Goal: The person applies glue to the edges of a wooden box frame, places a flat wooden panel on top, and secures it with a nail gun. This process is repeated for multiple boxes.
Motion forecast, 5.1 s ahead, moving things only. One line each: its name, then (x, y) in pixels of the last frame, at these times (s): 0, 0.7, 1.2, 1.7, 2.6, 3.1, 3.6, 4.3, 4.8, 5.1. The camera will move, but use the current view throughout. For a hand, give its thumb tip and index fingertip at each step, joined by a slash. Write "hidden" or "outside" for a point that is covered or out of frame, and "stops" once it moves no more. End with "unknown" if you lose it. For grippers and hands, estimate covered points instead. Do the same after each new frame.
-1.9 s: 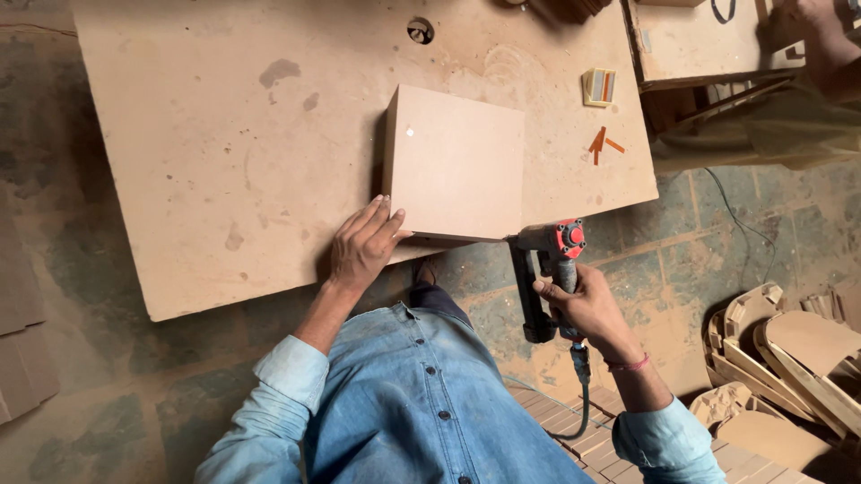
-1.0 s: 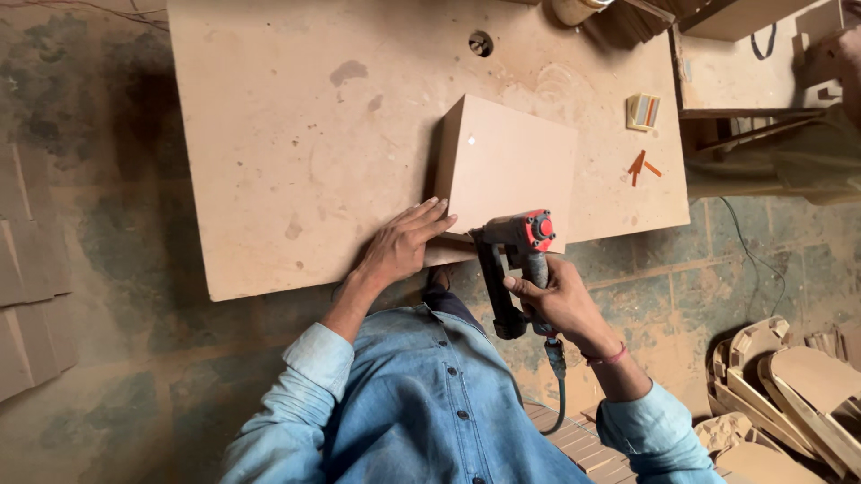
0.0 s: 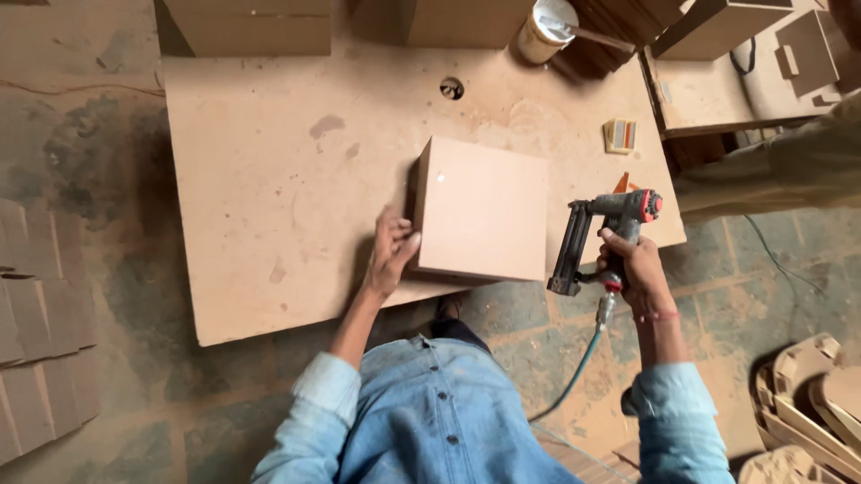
square wooden box frame: (480, 212) (491, 254) (508, 198) (454, 192) (450, 189) (453, 196) (456, 193) (447, 181) stops
red and grey pneumatic nail gun: (608, 237) (558, 168) (561, 179) stops
flat glue spreader: (595, 36) (595, 36) (595, 36) (595, 36) (578, 29) (596, 22) (589, 66) (506, 140) (513, 213) (502, 151)
left hand: (423, 240)/(404, 198) (469, 307)/(446, 294) (409, 234)/(392, 200) (396, 161)/(382, 149) (363, 197)/(364, 191) (370, 196)/(367, 189) (404, 210)/(394, 195) (392, 204)/(378, 180) (390, 204)/(375, 180) (385, 209)/(373, 190)
right hand: (604, 229)/(601, 237) (566, 184)/(565, 167) (566, 115)/(524, 117) (544, 93)/(546, 69) (577, 17)/outside outside (608, 50)/(599, 57) (555, 147)/(533, 132) (555, 200)/(537, 196) (545, 163)/(531, 143)

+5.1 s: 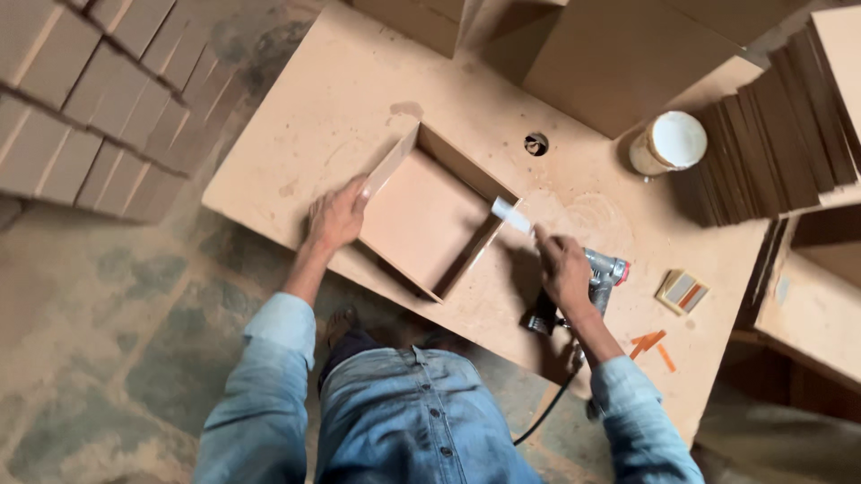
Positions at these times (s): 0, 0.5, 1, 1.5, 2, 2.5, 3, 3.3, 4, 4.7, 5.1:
square wooden box frame: (433, 212) (419, 238) (408, 240) (406, 232) (392, 235) (410, 216) (410, 224) (410, 224) (410, 224) (420, 225) (447, 221)
flat glue spreader: (527, 227) (457, 342) (402, 337) (452, 337) (372, 328) (413, 344) (367, 320) (408, 317) (578, 230) (690, 140) (686, 171)
flat square wooden panel: (841, 74) (841, 74) (841, 74) (841, 74) (841, 74) (841, 74) (841, 74) (841, 74) (841, 74) (841, 74) outside
left hand: (365, 194)/(368, 174) (347, 234)/(349, 219) (332, 212)/(371, 194) (390, 305)/(380, 290) (309, 207)/(338, 189) (371, 276)/(367, 257) (303, 210)/(298, 201) (257, 219)/(260, 216) (344, 304)/(340, 272) (365, 233)/(350, 211) (389, 222)/(384, 198)
right hand: (541, 257)/(535, 227) (442, 361)/(455, 345) (380, 353)/(393, 332) (429, 356)/(445, 346) (363, 359)/(364, 340) (398, 365)/(416, 350) (349, 356)/(360, 317) (375, 338)/(389, 313) (555, 242)/(573, 229) (715, 136)/(715, 114) (815, 122)/outside

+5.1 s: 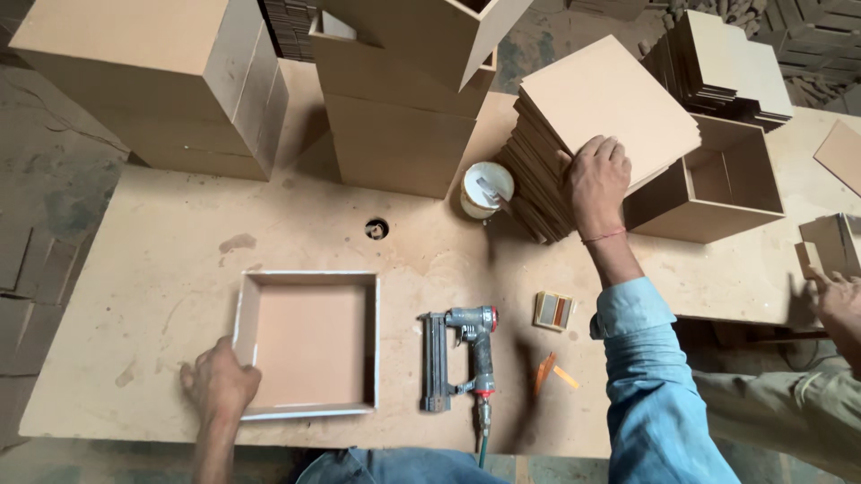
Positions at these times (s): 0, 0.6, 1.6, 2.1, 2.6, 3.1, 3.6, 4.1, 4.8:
square wooden box frame: (308, 344) (292, 365) (298, 355) (306, 356) (305, 356) (307, 357) (306, 357) (287, 364) (286, 366)
red and grey pneumatic nail gun: (457, 355) (457, 355) (457, 355) (457, 355) (457, 355) (457, 355) (460, 365) (411, 480) outside
flat square wooden panel: (609, 108) (591, 126) (290, 355) (300, 357) (301, 357) (307, 354) (304, 355) (282, 366) (277, 368)
left hand: (247, 371)/(235, 346) (247, 390)/(235, 357) (258, 434)/(219, 385) (263, 434)/(228, 387) (254, 434)/(232, 396) (256, 433)/(236, 397) (254, 436)/(238, 398) (246, 445)/(228, 405) (245, 449)/(229, 408)
right hand: (566, 154)/(602, 135) (590, 152)/(624, 164) (359, 370)/(373, 345) (363, 366)/(386, 344) (377, 432)/(383, 415) (400, 425)/(396, 408) (451, 378)/(459, 373) outside outside

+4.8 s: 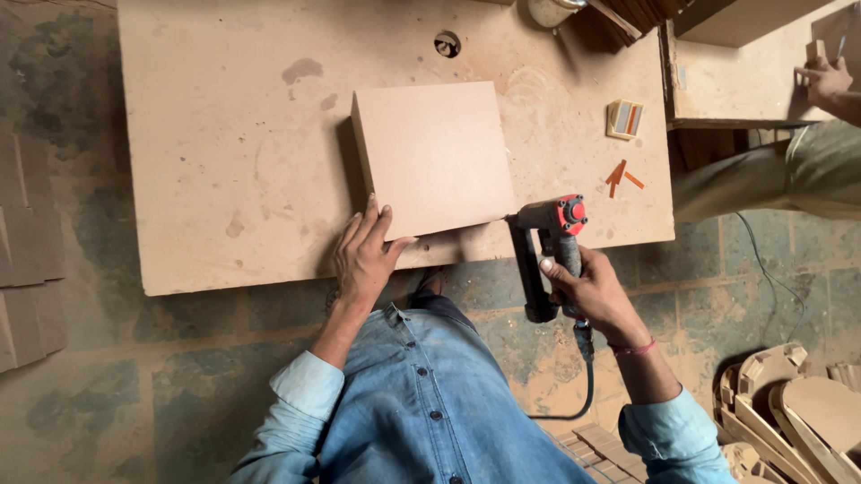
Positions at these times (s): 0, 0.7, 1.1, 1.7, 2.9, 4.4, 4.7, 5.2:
square wooden box frame: (433, 163) (423, 162) (418, 160) (431, 159) (448, 187) (442, 182) stops
red and grey pneumatic nail gun: (549, 251) (472, 267) (438, 269) (530, 270) (602, 142) stops
flat square wooden panel: (436, 160) (428, 159) (424, 156) (434, 156) (447, 185) (441, 179) stops
left hand: (412, 242)/(386, 209) (382, 246)/(380, 212) (356, 259)/(380, 214) (439, 182)/(427, 158) (527, 167)/(522, 137) (437, 91)/(411, 94) stops
right hand: (542, 261)/(549, 272) (466, 284)/(474, 282) (426, 290)/(437, 285) (523, 277)/(531, 289) (612, 153)/(613, 155) stops

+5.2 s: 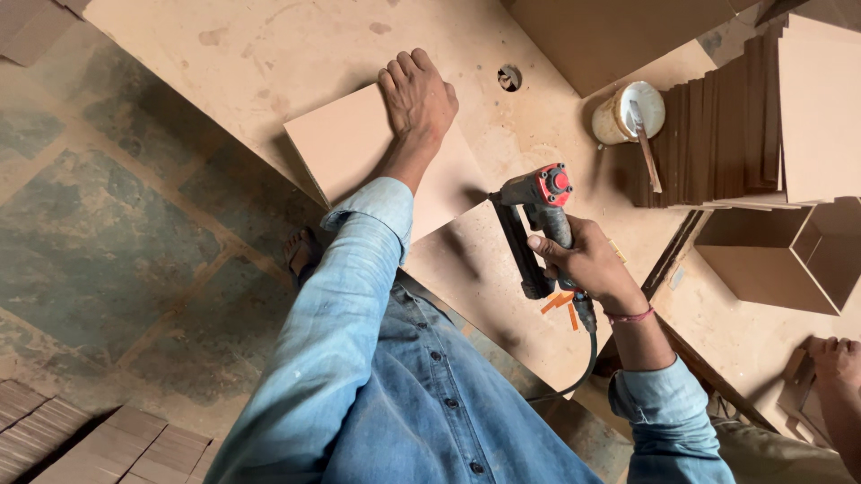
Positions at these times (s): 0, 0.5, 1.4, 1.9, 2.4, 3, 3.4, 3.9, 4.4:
square wooden box frame: (387, 161) (386, 168) (380, 166) (375, 167) (375, 167) (399, 109) (443, 180) stops
red and grey pneumatic nail gun: (534, 225) (495, 247) (479, 261) (429, 284) (438, 287) (526, 306) (566, 318) (567, 267) (533, 280)
flat square wooden panel: (389, 159) (390, 165) (384, 163) (378, 164) (378, 164) (402, 107) (445, 178) stops
left hand: (443, 82)/(418, 63) (415, 241)/(409, 175) (396, 257)/(392, 194) (370, 274)/(364, 209) (381, 271)/(344, 204) (393, 73)/(339, 13) (477, 162)/(497, 106) (483, 246)/(498, 209) (449, 258)/(469, 224)
right hand: (528, 240)/(535, 242) (491, 269)/(494, 255) (472, 282)/(480, 269) (423, 310)/(441, 308) (435, 308)/(444, 301) (518, 315)/(517, 319) (558, 324)/(561, 337) (561, 277)/(567, 284) (529, 299)/(535, 298)

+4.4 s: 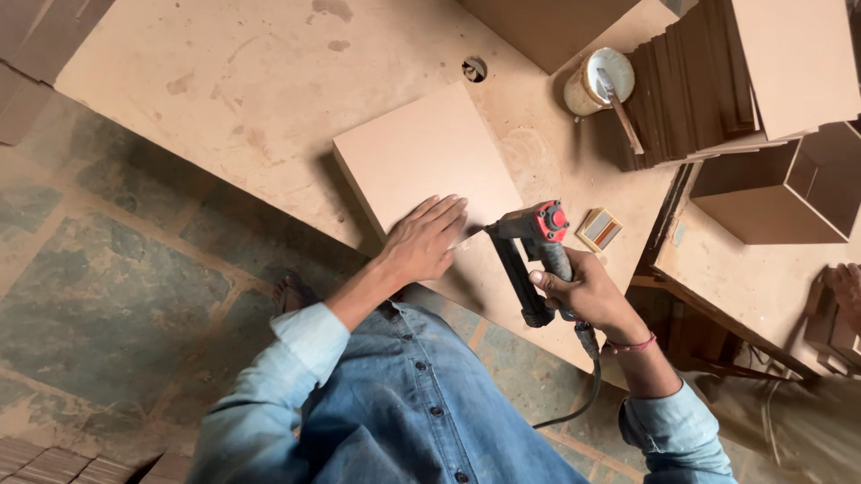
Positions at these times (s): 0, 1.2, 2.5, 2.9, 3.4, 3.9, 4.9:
square wooden box frame: (428, 172) (421, 177) (437, 197) (433, 194) (428, 191) (423, 193) (379, 219)
red and grey pneumatic nail gun: (531, 257) (477, 297) (447, 321) (423, 310) (370, 283) (448, 312) (532, 222)
flat square wooden panel: (430, 169) (423, 174) (442, 196) (438, 193) (435, 192) (428, 193) (378, 218)
left hand: (448, 251)/(462, 214) (387, 250)/(398, 197) (361, 240)/(368, 217) (354, 235)/(367, 219) (323, 233)/(363, 222) (352, 220)/(364, 177) (307, 251)/(308, 224)
right hand: (531, 275)/(537, 274) (473, 319)/(482, 310) (433, 329)/(438, 336) (408, 316)/(418, 330) (351, 289)/(366, 303) (437, 311)/(437, 328) (497, 228)/(518, 204)

